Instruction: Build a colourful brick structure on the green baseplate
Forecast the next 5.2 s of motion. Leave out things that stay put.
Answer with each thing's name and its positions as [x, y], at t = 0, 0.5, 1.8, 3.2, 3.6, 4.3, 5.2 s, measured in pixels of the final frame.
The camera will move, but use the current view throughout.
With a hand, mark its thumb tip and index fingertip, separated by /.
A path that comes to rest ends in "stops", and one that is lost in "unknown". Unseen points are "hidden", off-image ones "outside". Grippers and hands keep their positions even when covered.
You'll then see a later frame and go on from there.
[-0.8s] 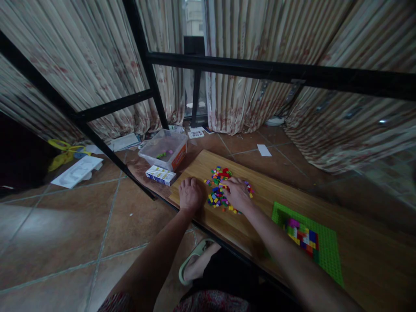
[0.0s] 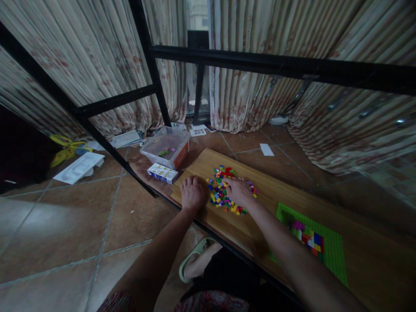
yellow brick: hidden hidden [234, 190] [319, 231] [305, 230] [303, 227] [301, 230]
left hand: [200, 185]/[199, 178] [199, 185]/[199, 178] [234, 194]/[235, 192] [266, 227]/[258, 226] [266, 227]/[259, 228] [284, 234]/[280, 227] [309, 248]/[303, 230]
right hand: [228, 187]/[222, 183] [226, 187]/[223, 186] [238, 196]/[232, 186] [319, 238]/[315, 227] [307, 236]/[302, 224] [306, 235]/[304, 222] [306, 227]/[305, 220]

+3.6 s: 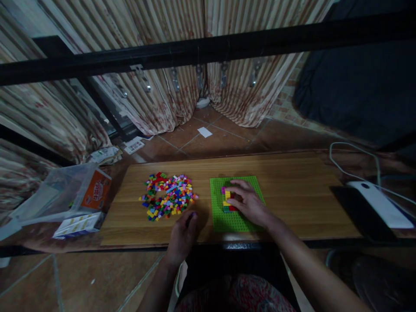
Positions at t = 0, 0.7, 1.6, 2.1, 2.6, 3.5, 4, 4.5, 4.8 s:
small purple brick: hidden hidden hidden hidden [206, 218] [201, 254] [202, 266] [208, 251] [206, 248]
small lime green brick: hidden hidden hidden hidden hidden hidden hidden [192, 257] [183, 246]
left hand: [197, 216]/[199, 218] [211, 212]/[212, 206] [231, 209]/[228, 196] [231, 209]/[228, 197] [209, 220]/[210, 217] [200, 255]/[205, 261] [197, 266]/[201, 276] [186, 250]/[198, 256] [176, 237]/[191, 249]
right hand: [229, 199]/[225, 192] [229, 200]/[225, 189] [228, 192]/[229, 185] [227, 192]/[228, 186] [233, 195]/[233, 184] [199, 263]/[195, 253] [196, 274]/[195, 278] [208, 248]/[203, 241] [193, 246]/[192, 237]

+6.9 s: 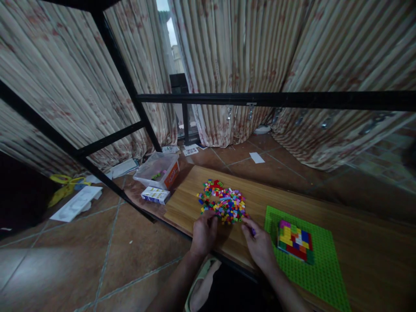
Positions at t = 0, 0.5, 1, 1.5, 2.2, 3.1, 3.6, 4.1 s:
small purple brick: [254, 232] hidden hidden hidden hidden [312, 277] [308, 282] [308, 239]
left hand: [215, 218]/[217, 214] [215, 181]/[218, 177] [221, 187]/[223, 188] [212, 186]/[216, 184] [219, 189]/[218, 187] [295, 274]/[300, 272] [302, 276]/[296, 281] [283, 234]/[284, 228]
right hand: [244, 226]/[241, 219] [244, 230]/[238, 222] [246, 232]/[236, 225] [246, 235]/[236, 226] [275, 247]/[266, 244] [341, 283]/[303, 257] [301, 287]/[292, 271] [304, 241]/[301, 236]

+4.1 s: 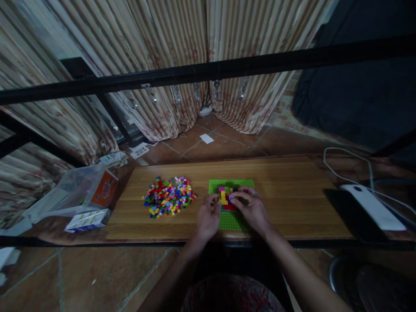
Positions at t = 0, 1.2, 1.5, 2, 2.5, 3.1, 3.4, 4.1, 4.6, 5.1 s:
left hand: [218, 202]/[219, 196] [226, 209]/[228, 194] [226, 209]/[228, 195] [222, 210]/[226, 194] [213, 224]/[214, 206] [182, 232]/[188, 223] [156, 234]/[163, 226] [134, 204]/[136, 199] stops
right hand: [232, 199]/[231, 196] [229, 195]/[229, 189] [230, 194]/[229, 189] [231, 194]/[231, 186] [231, 210]/[231, 187] [236, 207]/[232, 185] [238, 207]/[235, 187] [183, 215]/[179, 208] [160, 193]/[160, 192] [163, 194]/[162, 194]

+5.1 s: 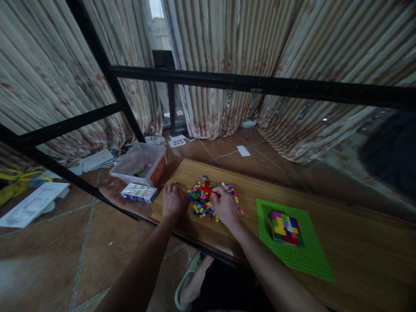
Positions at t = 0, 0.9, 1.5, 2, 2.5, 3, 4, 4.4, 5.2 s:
green baseplate with colourful brick structure: [290, 235] [290, 235] [290, 235] [290, 235] [290, 235] [290, 235] [290, 235] [290, 232] [296, 252]
red brick: [213, 192] [297, 236] [277, 226] [276, 221] [276, 219] [276, 218] [275, 219] [276, 219] [283, 216]
left hand: [179, 191]/[180, 186] [178, 189]/[178, 184] [274, 232]/[276, 224] [274, 228]/[277, 222] [281, 228]/[277, 224] [275, 225]/[274, 222] [279, 227]/[272, 222] [279, 225]/[271, 220] [272, 221]/[269, 216]
right hand: [213, 194]/[210, 193] [295, 240]/[296, 238] [274, 217]/[275, 219] [283, 207]/[280, 210] [285, 210]/[281, 209] [286, 211]/[281, 210] [274, 212]/[276, 211] [277, 210]/[277, 212] [310, 245]/[307, 235]

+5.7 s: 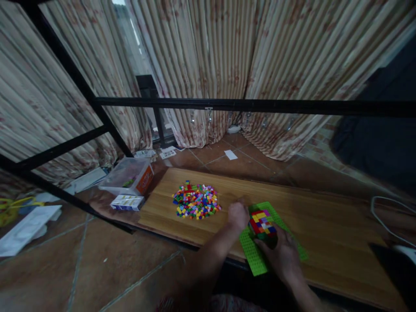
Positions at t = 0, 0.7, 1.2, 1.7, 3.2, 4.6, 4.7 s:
green baseplate with colourful brick structure: [268, 236] [252, 219] stops
small dark brick: hidden hidden hidden [194, 187] [266, 209] [252, 200] [252, 200]
left hand: [246, 208]/[246, 204] [162, 209]/[164, 202] [163, 201]/[164, 197] stops
right hand: [259, 238]/[273, 224] [248, 220]/[268, 215] [214, 208]/[214, 206] [195, 189]/[193, 189] [264, 210]/[261, 206] [250, 206]/[252, 200] [250, 206]/[251, 201]

